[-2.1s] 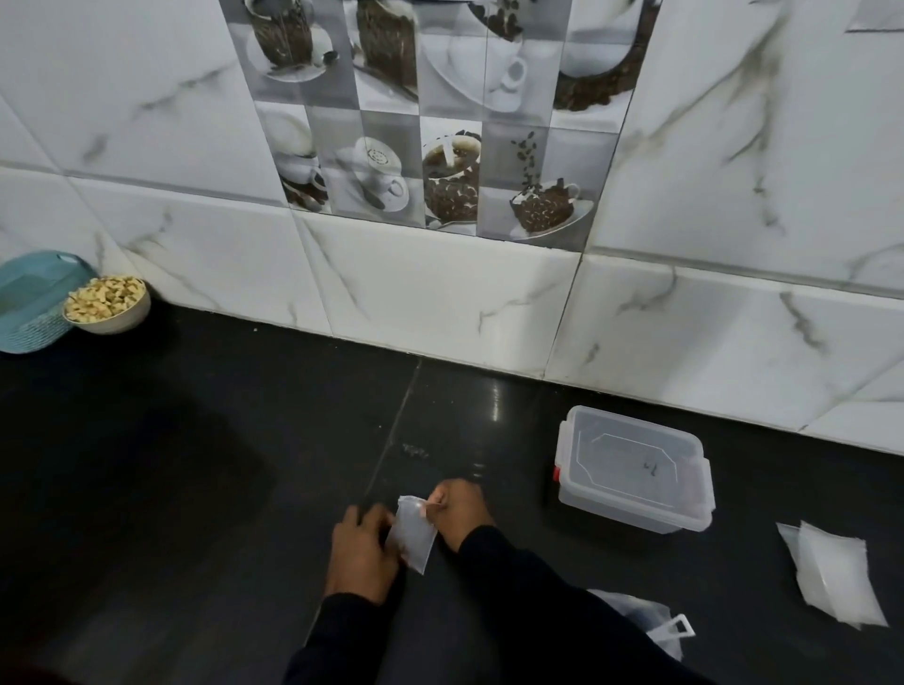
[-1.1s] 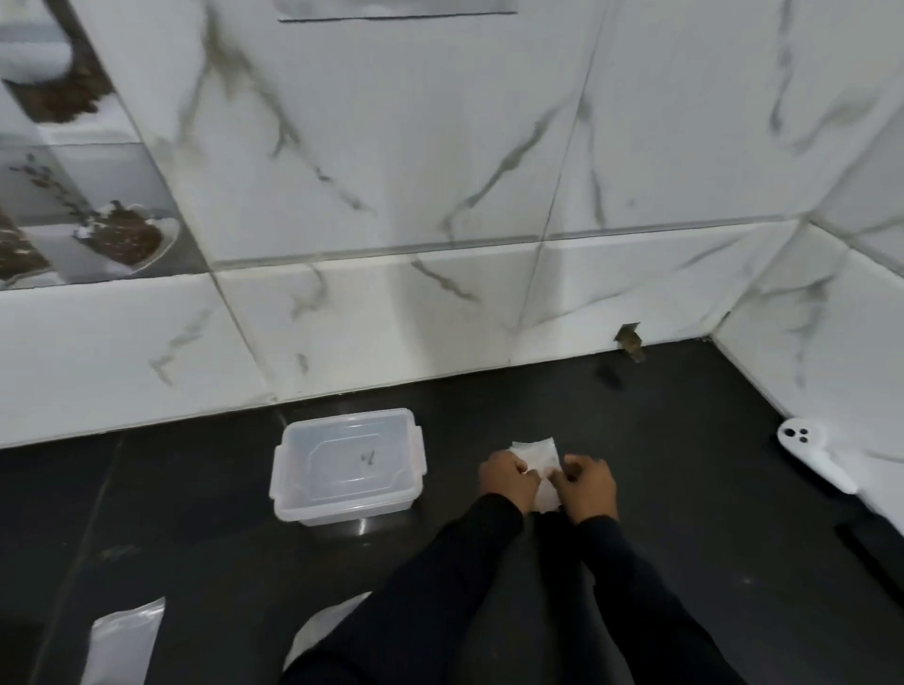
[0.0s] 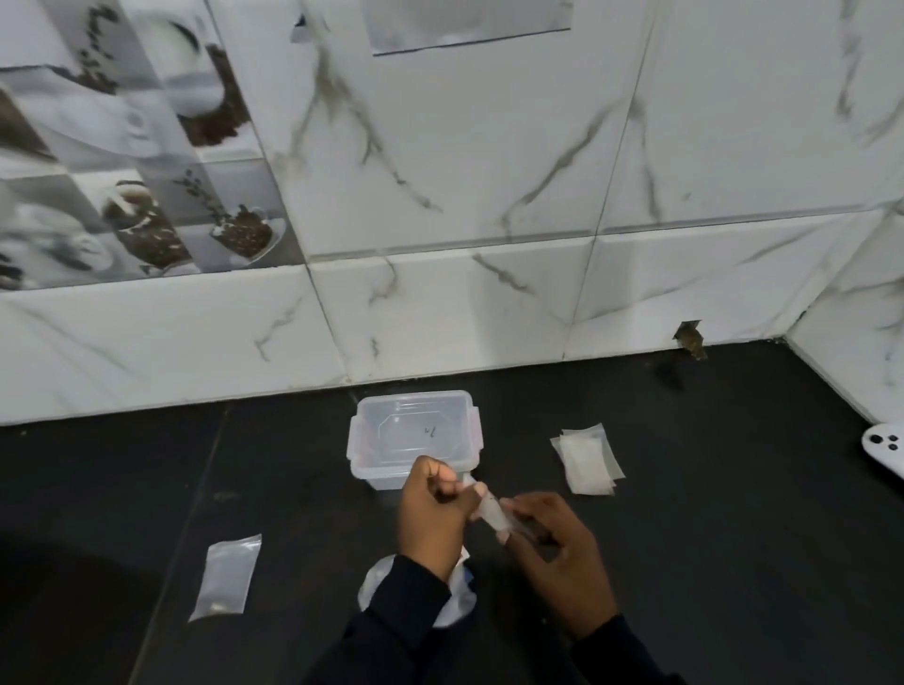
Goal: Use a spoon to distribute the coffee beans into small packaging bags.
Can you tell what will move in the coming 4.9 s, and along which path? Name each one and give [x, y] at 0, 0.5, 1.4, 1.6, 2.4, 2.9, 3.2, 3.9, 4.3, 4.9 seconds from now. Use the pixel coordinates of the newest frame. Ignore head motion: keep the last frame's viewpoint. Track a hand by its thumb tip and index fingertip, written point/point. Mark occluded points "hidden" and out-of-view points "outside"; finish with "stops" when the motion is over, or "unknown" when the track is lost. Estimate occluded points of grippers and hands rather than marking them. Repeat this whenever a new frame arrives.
small clear zip bag: [492, 511] [382, 553] [385, 654] [396, 633] [404, 631] [395, 610] [413, 612] [418, 613] [420, 610] [433, 606]
white plastic spoon: [407, 580] [407, 580] [436, 584] [440, 572] [467, 570] [459, 556] [428, 546] [421, 574] [430, 556] [455, 550]
left hand: [477, 493]/[454, 489] [362, 548]/[354, 555] [361, 616]/[379, 626] [370, 597]/[395, 606] [385, 600]/[406, 603] [369, 585]/[390, 586] [392, 565]/[417, 562] [407, 573]/[413, 566] [401, 572]/[412, 569] [410, 573]/[415, 583]
right hand: [506, 534]/[504, 511] [391, 551]/[391, 537] [446, 581]/[458, 561] [449, 570]/[455, 563] [483, 566]/[488, 575] [480, 557]/[482, 577] [442, 547]/[442, 571] [430, 599]/[441, 606] [432, 589]/[437, 593] [459, 557]/[466, 537]

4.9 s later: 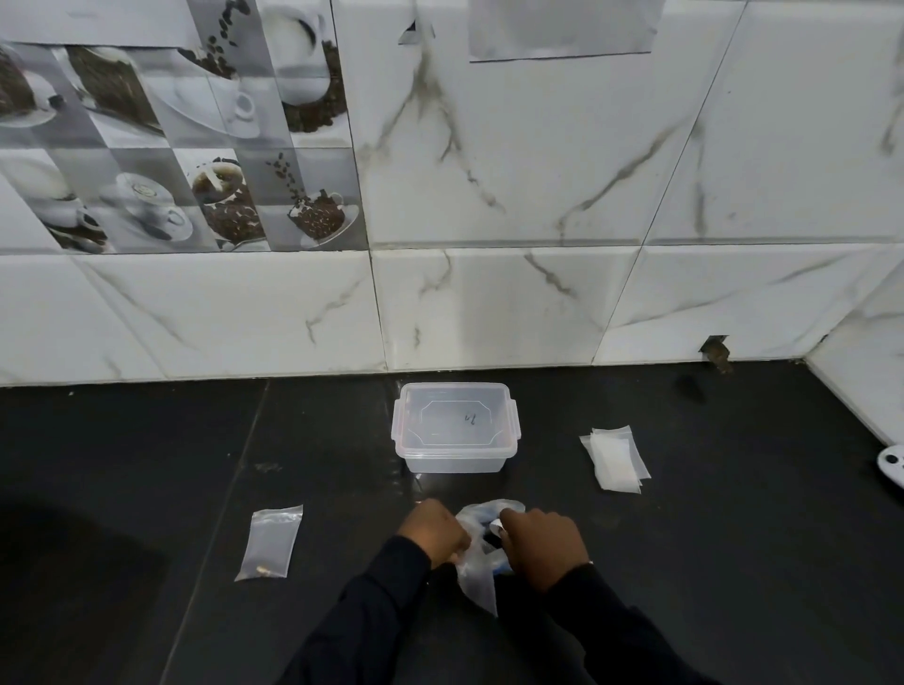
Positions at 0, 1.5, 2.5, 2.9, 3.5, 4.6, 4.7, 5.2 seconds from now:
small clear zip bag: [477, 579] [483, 563] [447, 577] [442, 578] [444, 573] [449, 559] [452, 556] [464, 538]
white plastic spoon: [497, 530] [505, 541] [450, 542] [446, 548] [480, 520] [487, 536] [488, 526] hidden
blue-trimmed plastic bag of coffee beans: [493, 537] [481, 540] [459, 536] stops
left hand: [458, 546]/[462, 556] [461, 534]/[481, 527] [433, 544]/[433, 525] [434, 540]/[427, 529] [422, 549]/[426, 538] [436, 534]/[441, 526] [435, 523]/[440, 526] [453, 516]/[449, 500]
right hand: [502, 535]/[507, 518] [519, 544]/[525, 555] [445, 567]/[453, 575] [451, 572]/[453, 573] [486, 521]/[493, 540] [475, 542]/[470, 521] [473, 527]/[472, 511] [487, 509]/[488, 516]

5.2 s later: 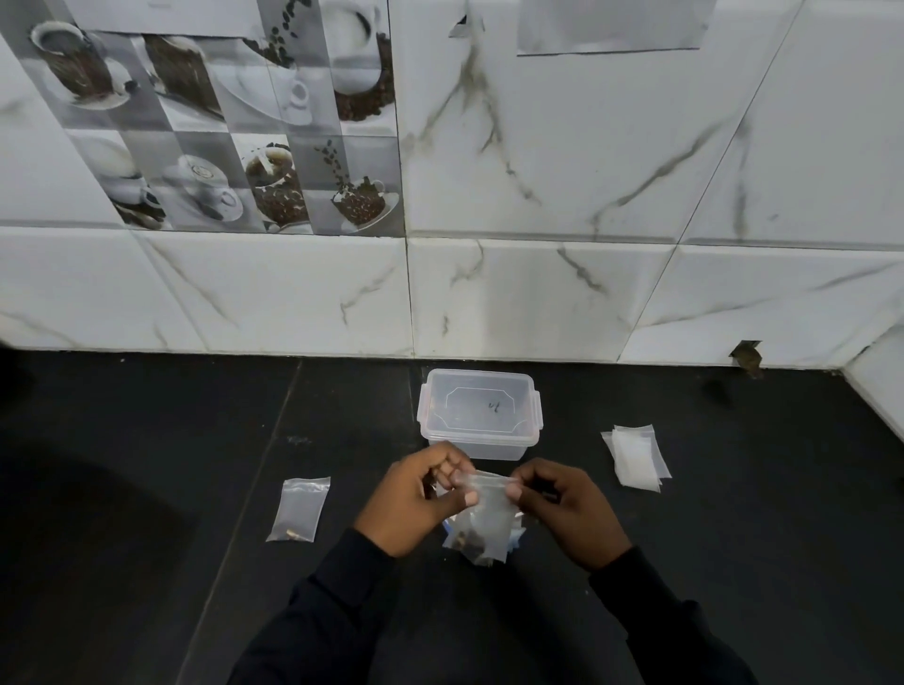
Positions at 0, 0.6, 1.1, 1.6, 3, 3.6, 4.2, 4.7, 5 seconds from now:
small clear zip bag: [484, 517] [403, 495] [293, 504] [282, 525] stops
small clear zip bag: hidden hidden hidden [588, 439] [653, 438] [547, 492] [424, 493] [434, 600] [476, 571]
white plastic spoon: hidden hidden [497, 515] [497, 515] [497, 515] [490, 520] [483, 526] [499, 532] [512, 536]
blue-trimmed plastic bag of coffee beans: [494, 541] [494, 541] [494, 541] [494, 541] [494, 541] [494, 541] [494, 541] [479, 525] [488, 536]
left hand: [476, 493]/[474, 477] [381, 499]/[375, 500] [263, 509]/[262, 528] [264, 506]/[246, 506] [630, 444]/[625, 448] [525, 486]/[532, 484] [404, 488]/[427, 493] [479, 561]/[524, 564] [463, 564]/[470, 547]
right hand: [509, 489]/[510, 496] [423, 463]/[424, 474] [308, 476]/[310, 485] [341, 471]/[352, 475] [658, 441]/[658, 439] [540, 479]/[537, 443] [475, 495]/[488, 486] [499, 546]/[490, 527] [517, 522]/[515, 513]

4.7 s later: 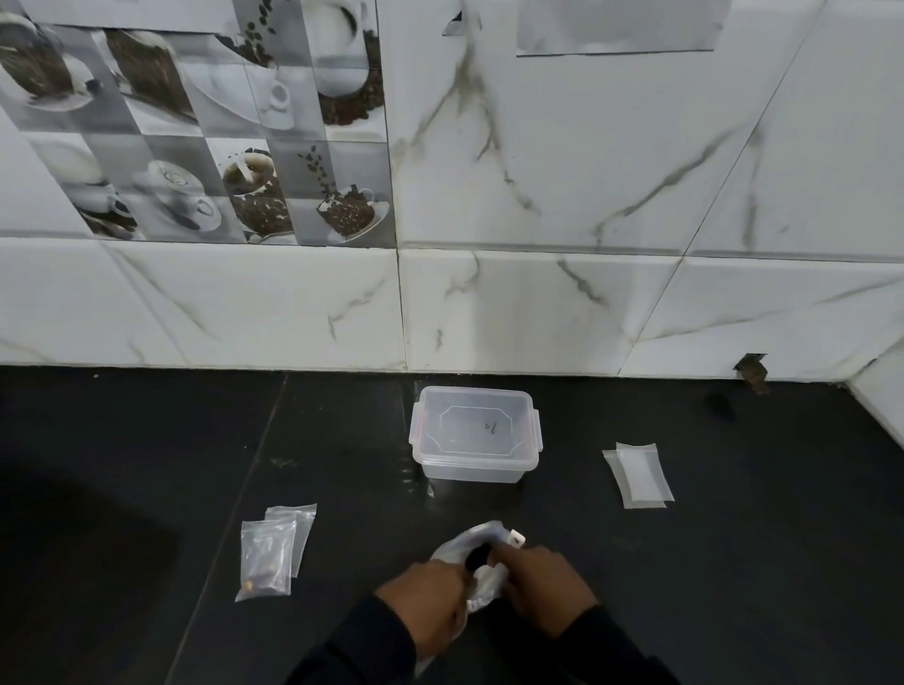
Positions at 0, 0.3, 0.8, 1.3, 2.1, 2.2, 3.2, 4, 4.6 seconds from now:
small clear zip bag: [427, 661] [473, 620] hidden hidden [465, 608] [464, 608] hidden [488, 616] [489, 614]
white plastic spoon: [497, 562] [510, 567] [507, 575] [524, 562] [511, 550] [505, 553] [518, 529] [494, 561] [490, 560]
blue-trimmed plastic bag of coffee beans: [476, 562] [485, 571] [496, 583] [507, 619] [499, 569] [496, 569] [520, 557] stops
left hand: [477, 604]/[526, 610] [458, 606]/[466, 584] [472, 587]/[480, 571] [484, 594]/[490, 602] [470, 590]/[466, 598] [465, 592]/[459, 600] [470, 554]/[476, 549] [479, 544]/[475, 554] [475, 553]/[477, 563]
right hand: [498, 583]/[487, 560] [517, 556]/[515, 545] [520, 569]/[517, 557] [519, 578]/[522, 580] [521, 539]/[519, 543] [518, 546]/[516, 551] [539, 534]/[544, 539] [501, 587]/[503, 589] [499, 591]/[503, 593]

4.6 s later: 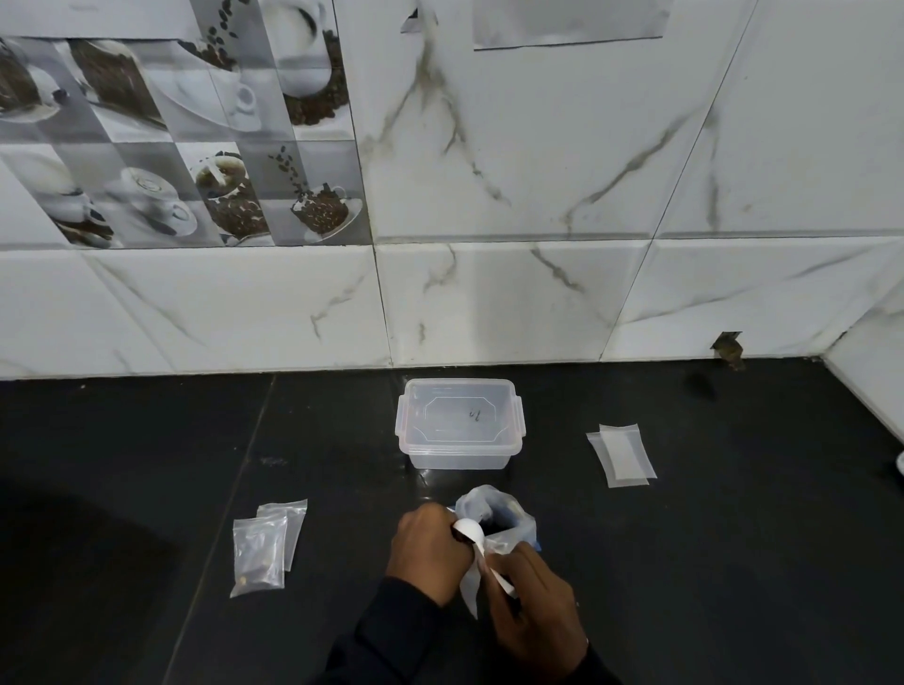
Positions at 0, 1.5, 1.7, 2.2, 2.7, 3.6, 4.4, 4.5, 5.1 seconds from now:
small clear zip bag: [470, 588] [485, 595] [484, 582] [459, 596] [489, 580] [461, 588] [471, 602] [468, 604] [462, 606]
white plastic spoon: [476, 541] [505, 506] [498, 526] [496, 518] [494, 511] [511, 514] [497, 510] [496, 510] [504, 511]
blue-trimmed plastic bag of coffee beans: [497, 527] [494, 534] [483, 529] [501, 560] [488, 530] [490, 535] [482, 531] stops
left hand: [460, 534]/[462, 544] [490, 570]/[502, 524] [476, 563]/[478, 544] [478, 539]/[488, 531] [483, 565]/[485, 527] [462, 524]/[479, 527] [468, 574]/[466, 587] [468, 576]/[467, 586] [442, 577]/[457, 571]
right hand: [482, 567]/[486, 569] [517, 506]/[521, 505] [499, 517]/[496, 516] [519, 524]/[513, 541] [509, 502]/[510, 507] [526, 518]/[520, 524] [513, 506]/[506, 508] [514, 507]/[509, 510] [523, 514]/[517, 517]

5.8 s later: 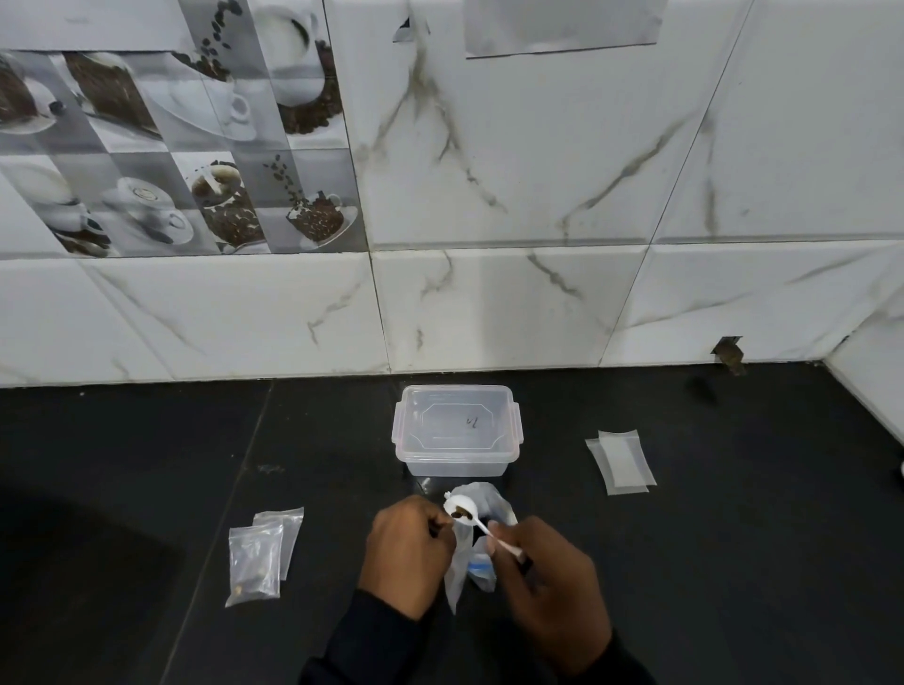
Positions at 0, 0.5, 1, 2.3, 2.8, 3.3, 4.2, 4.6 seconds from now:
small clear zip bag: [458, 568] [455, 573] [452, 575] [460, 533] [450, 525] [276, 537] [244, 550] hidden
white plastic spoon: [472, 517] [465, 523] [492, 519] hidden hidden [477, 526] stops
left hand: [445, 521]/[454, 527] [439, 526]/[451, 530] [437, 529]/[449, 538] [487, 542]/[479, 477] [443, 499]/[437, 471] [281, 553]/[271, 577] [440, 455]/[434, 442] [621, 452]/[611, 451]
right hand: [490, 548]/[489, 545] [483, 558]/[483, 556] [502, 522]/[502, 524] [485, 514]/[490, 512] [463, 498]/[465, 500] [301, 537]/[309, 540] [463, 472]/[478, 486] [640, 459]/[648, 470]

